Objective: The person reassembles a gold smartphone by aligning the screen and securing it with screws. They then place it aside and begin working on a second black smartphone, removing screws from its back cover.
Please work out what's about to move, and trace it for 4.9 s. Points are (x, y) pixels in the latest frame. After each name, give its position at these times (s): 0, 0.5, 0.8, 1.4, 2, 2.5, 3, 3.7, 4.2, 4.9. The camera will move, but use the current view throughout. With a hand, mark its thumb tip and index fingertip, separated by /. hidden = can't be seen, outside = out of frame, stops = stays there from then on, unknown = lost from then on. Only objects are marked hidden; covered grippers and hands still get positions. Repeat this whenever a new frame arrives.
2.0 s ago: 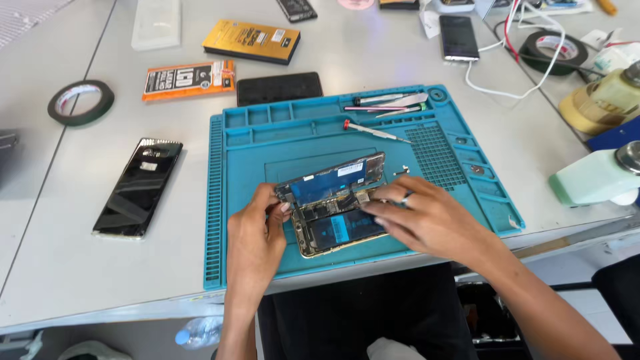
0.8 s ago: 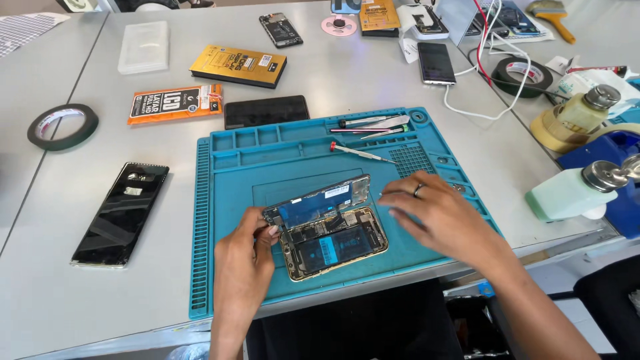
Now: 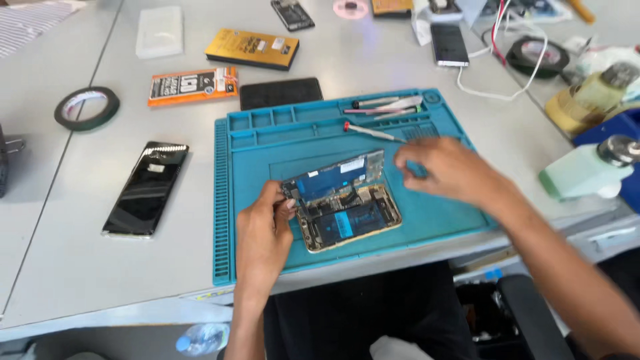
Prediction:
right hand: (401, 179)/(407, 173) (365, 200)/(360, 200) (363, 200)/(355, 198) (365, 203)/(357, 197) (358, 206)/(354, 200) (355, 204)/(354, 198) (357, 199)/(353, 201) (367, 198)/(363, 189) (390, 184)/(380, 178) (404, 171)/(408, 164)

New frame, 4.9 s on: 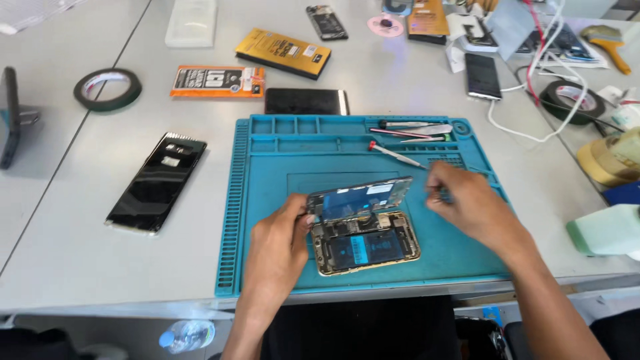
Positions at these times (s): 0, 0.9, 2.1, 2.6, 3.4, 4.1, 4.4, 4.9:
left hand: (308, 218)/(310, 212) (307, 216)/(314, 207) (306, 215)/(313, 208) (307, 215)/(314, 209) (306, 216)/(313, 210) (308, 215)/(313, 211) (308, 215)/(311, 211) (310, 214)/(310, 193)
right hand: (428, 202)/(434, 196) (357, 226)/(352, 231) (354, 231)/(356, 232) (357, 234)/(350, 236) (359, 232)/(358, 238) (354, 232)/(347, 236) (358, 232)/(351, 236) (383, 246)/(357, 228)

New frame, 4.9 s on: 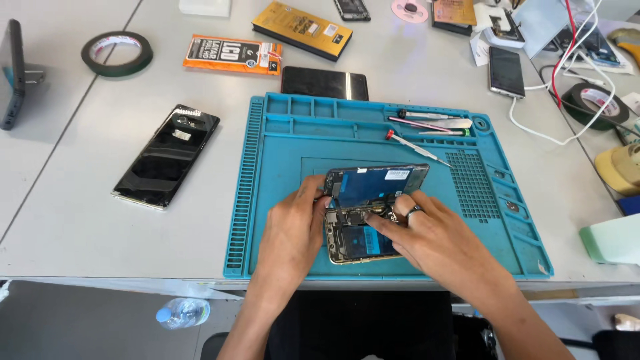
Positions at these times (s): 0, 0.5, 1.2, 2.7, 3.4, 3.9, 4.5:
right hand: (397, 238)/(372, 218) (398, 225)/(380, 207) (378, 237)/(371, 215) (402, 208)/(381, 220) (455, 213)/(441, 209) (389, 217)/(373, 220) (414, 201)/(397, 192)

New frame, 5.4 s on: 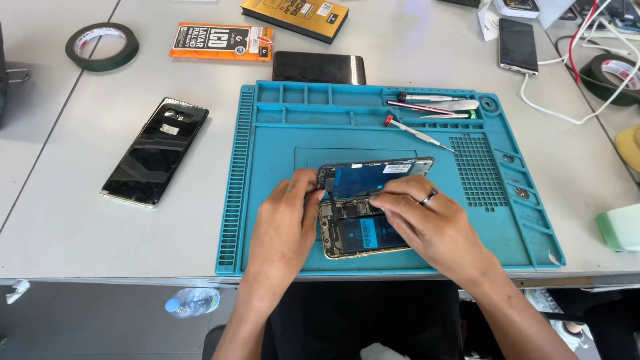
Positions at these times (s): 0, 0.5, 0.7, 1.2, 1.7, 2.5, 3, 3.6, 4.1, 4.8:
right hand: (386, 204)/(375, 208) (380, 203)/(368, 203) (379, 213)/(367, 211) (373, 208)/(366, 201) (371, 214)/(365, 205) (418, 223)/(409, 212) (396, 258)/(400, 213) (396, 242)/(396, 202) stops

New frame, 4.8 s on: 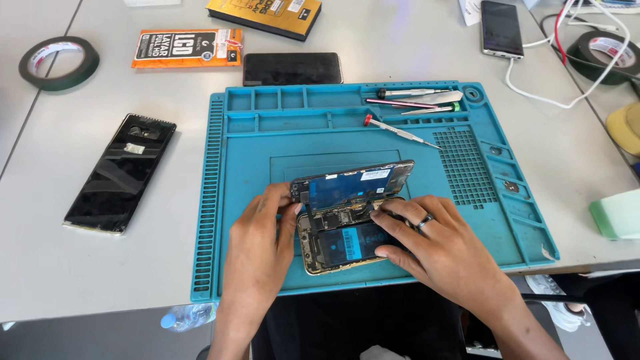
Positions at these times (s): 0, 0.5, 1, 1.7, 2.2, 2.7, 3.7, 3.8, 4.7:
gold smartphone: (352, 217) (354, 218) (347, 217) (362, 220) (368, 233) (364, 234) (361, 240) (365, 240) (285, 272)
left hand: (296, 210)/(293, 195) (297, 208)/(292, 191) (292, 208)/(283, 192) (297, 209)/(295, 195) (288, 231)/(316, 206) (340, 273)/(325, 214) (339, 279)/(328, 212) (346, 295)/(315, 201) (286, 300)/(230, 200)
right hand: (380, 253)/(374, 215) (485, 193)/(481, 170) (410, 140)/(419, 130) (417, 177)/(409, 165) (426, 209)/(425, 205) (426, 248)/(419, 238) (373, 263)/(363, 220) (369, 265)/(371, 216) (316, 311)/(297, 262)

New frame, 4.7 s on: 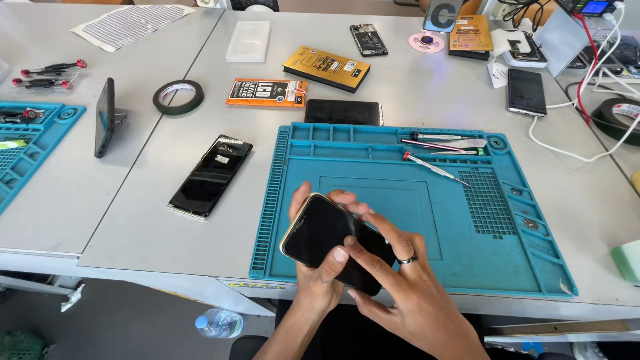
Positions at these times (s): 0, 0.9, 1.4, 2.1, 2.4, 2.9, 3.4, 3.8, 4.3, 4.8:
gold smartphone: (337, 243) (348, 237) (355, 239) (402, 222) (413, 243) (399, 245) (418, 251) (411, 258) (405, 270) (395, 264)
left hand: (342, 249)/(308, 185) (330, 232)/(339, 178) (324, 232)/(334, 223) (351, 244)/(383, 214) (391, 253)/(396, 236) (364, 242)/(382, 235) (366, 255)/(392, 241) (366, 262)/(397, 247) (384, 265)/(397, 254) (371, 280)/(390, 253)
right hand: (352, 290)/(345, 240) (355, 299)/(361, 239) (388, 257)/(385, 244) (425, 246)/(492, 228) (437, 253)/(432, 243) (413, 261)/(422, 235) (418, 262)/(411, 244) (435, 264)/(433, 251) (416, 271)/(417, 259) (429, 262)/(427, 253)

